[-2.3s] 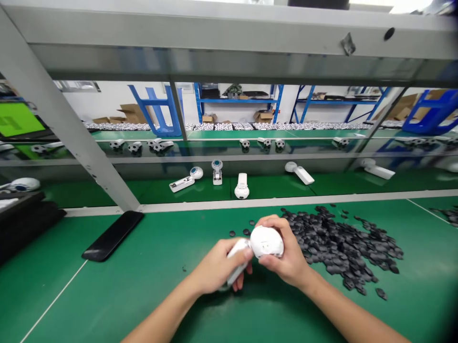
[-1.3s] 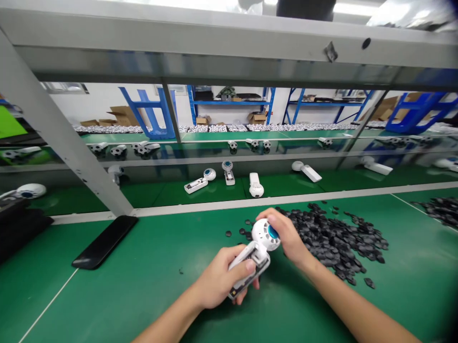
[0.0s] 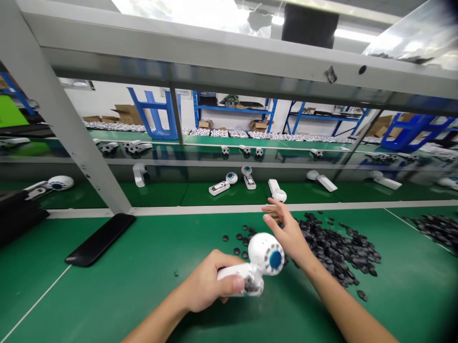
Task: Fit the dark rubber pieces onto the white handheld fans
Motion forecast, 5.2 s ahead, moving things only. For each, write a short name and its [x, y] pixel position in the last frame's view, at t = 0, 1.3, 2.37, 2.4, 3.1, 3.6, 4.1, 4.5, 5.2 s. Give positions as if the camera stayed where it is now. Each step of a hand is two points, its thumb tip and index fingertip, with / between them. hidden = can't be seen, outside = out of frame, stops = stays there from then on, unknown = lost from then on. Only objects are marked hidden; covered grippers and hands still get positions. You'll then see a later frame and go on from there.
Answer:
white handheld fan: [252, 269] [215, 253] [230, 281] [230, 281] [209, 260] [198, 255] [206, 257] [210, 260] [221, 246]
dark rubber piece: hidden hidden hidden hidden hidden [243, 239] [242, 241] [243, 240] [239, 255]
left hand: [248, 275]/[249, 291] [231, 240]/[224, 236] [242, 253]/[230, 232] [244, 256]/[231, 232] [222, 234]/[215, 220] [211, 225]/[204, 215] [218, 231]/[210, 218] [224, 236]/[214, 220] [230, 257]/[225, 222]
right hand: [270, 220]/[262, 207] [257, 250]/[259, 247] [236, 258]/[243, 264] [236, 259]/[243, 264] [255, 235]/[252, 241] [241, 241]/[240, 238] [242, 245]/[238, 243] [242, 243]/[237, 238] [238, 257]/[242, 259]

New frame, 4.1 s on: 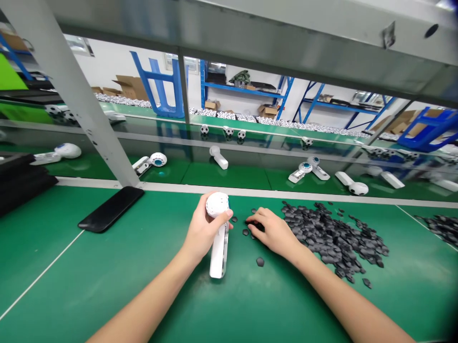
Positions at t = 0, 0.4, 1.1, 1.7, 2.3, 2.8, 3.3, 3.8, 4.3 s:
white handheld fan: [218, 233] [223, 237] [237, 225] [242, 234] [220, 220] [213, 224] [232, 214] [237, 220] [238, 220]
dark rubber piece: [251, 223] [252, 222] [254, 235] hidden hidden hidden hidden hidden hidden
dark rubber piece: hidden hidden hidden hidden hidden hidden [255, 224] [250, 236] [251, 234]
left hand: [232, 210]/[222, 197] [238, 215]/[227, 199] [245, 236]/[241, 201] [262, 252]/[251, 215] [231, 213]/[227, 202] [225, 209]/[223, 198] [242, 231]/[239, 202] [252, 248]/[246, 216] [258, 242]/[246, 217]
right hand: [250, 226]/[247, 224] [252, 224]/[246, 219] [254, 236]/[256, 239] [248, 243]/[259, 252] [265, 209]/[260, 208] [267, 207]/[266, 208] [255, 225]/[255, 230] [248, 238]/[254, 244] [251, 233]/[258, 245]

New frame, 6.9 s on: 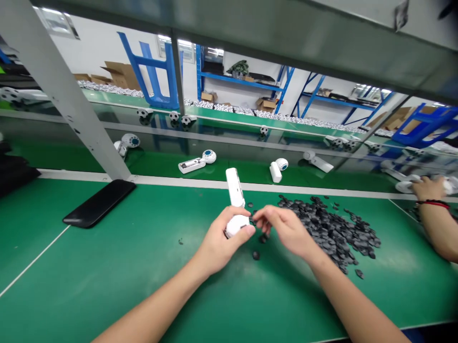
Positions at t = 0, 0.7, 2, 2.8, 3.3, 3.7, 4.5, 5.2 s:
white handheld fan: [236, 203] [223, 193] [249, 213] [246, 212] [239, 214] [224, 149] [237, 157] [237, 157]
white handheld fan: [125, 145] [125, 145] [125, 145] [125, 145] [125, 145] [125, 145] [170, 172] [219, 203]
dark rubber piece: hidden hidden [243, 229] [245, 229] [213, 198] [193, 179] hidden hidden
left hand: [253, 230]/[249, 220] [229, 210]/[215, 181] [243, 234]/[246, 213] [243, 235]/[245, 214] [246, 236]/[247, 220] [199, 171]/[195, 172] unknown
right hand: [263, 213]/[259, 226] [271, 205]/[267, 208] [243, 231]/[246, 233] [245, 229]/[248, 231] [240, 228]/[249, 237] [269, 201]/[262, 204] [265, 208]/[252, 203] [281, 213]/[278, 215]

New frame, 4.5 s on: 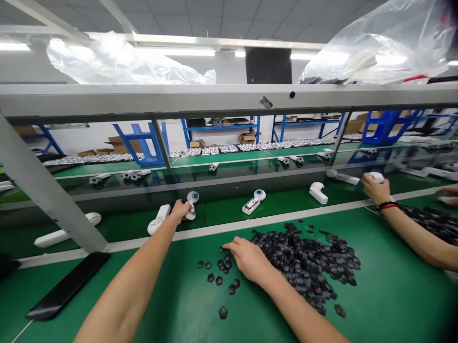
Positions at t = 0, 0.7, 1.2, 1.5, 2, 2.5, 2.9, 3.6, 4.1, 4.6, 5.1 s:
white handheld fan: [168, 231] [167, 265] [154, 271] [160, 274] [161, 274] [161, 284] [168, 292] [191, 320] [192, 326] [193, 325] [199, 326]
right hand: [234, 252]/[223, 249] [249, 255]/[248, 257] [274, 230]/[275, 233] [275, 241]/[277, 244] [275, 241]/[275, 244] [242, 256]/[242, 260] [240, 257]/[241, 261] [199, 288]/[203, 291] [207, 289]/[214, 288] [208, 289]/[206, 276] [206, 290]/[206, 267]

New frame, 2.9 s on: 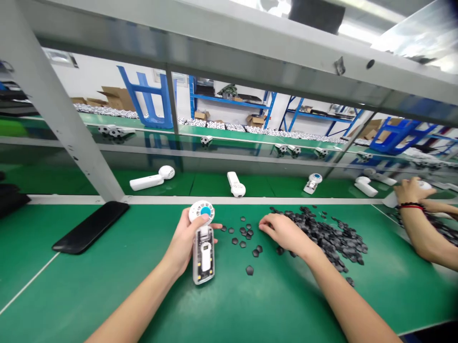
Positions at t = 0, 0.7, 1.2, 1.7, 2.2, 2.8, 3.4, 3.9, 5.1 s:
white handheld fan: [203, 242] [224, 267] [226, 272] [226, 272] [229, 273] [226, 271] [229, 263] stops
left hand: [211, 214]/[206, 209] [234, 232]/[225, 220] [243, 246]/[231, 231] [243, 246]/[232, 233] [243, 252]/[233, 235] [239, 239]/[234, 230] [224, 222]/[226, 224] [224, 223]/[224, 224] [225, 224]/[227, 227]
right hand: [262, 225]/[261, 229] [234, 243]/[234, 247] [236, 245]/[243, 246] [237, 245]/[235, 235] [236, 246]/[232, 228] [239, 235]/[231, 226] [234, 242]/[230, 237] [235, 240]/[228, 238] [234, 238]/[234, 240]

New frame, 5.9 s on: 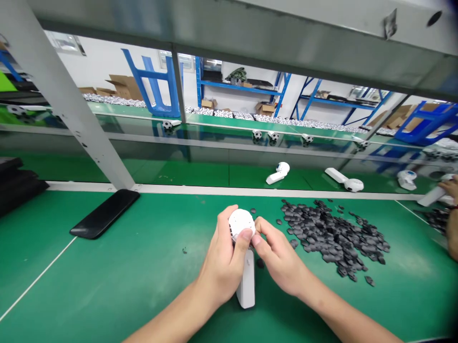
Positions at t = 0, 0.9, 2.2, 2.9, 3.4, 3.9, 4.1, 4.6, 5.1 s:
white handheld fan: [244, 252] [248, 236] [240, 235] [242, 238] [242, 240] [250, 255] [223, 254] [232, 277] [236, 278]
dark rubber piece: hidden hidden hidden hidden hidden hidden [227, 227] [246, 250] hidden
left hand: [246, 228]/[237, 210] [255, 247]/[247, 214] [243, 240]/[240, 214] [244, 246]/[244, 218] [249, 251]/[249, 221] [260, 272]/[254, 230] [217, 214]/[222, 203] [242, 225]/[249, 228] [242, 229]/[246, 228]
right hand: [253, 234]/[262, 248] [257, 243]/[235, 234] [251, 246]/[233, 240] [253, 247]/[234, 237] [254, 249]/[233, 245] [249, 239]/[251, 256] [245, 237]/[262, 255] [244, 251]/[240, 217] [242, 255]/[240, 222]

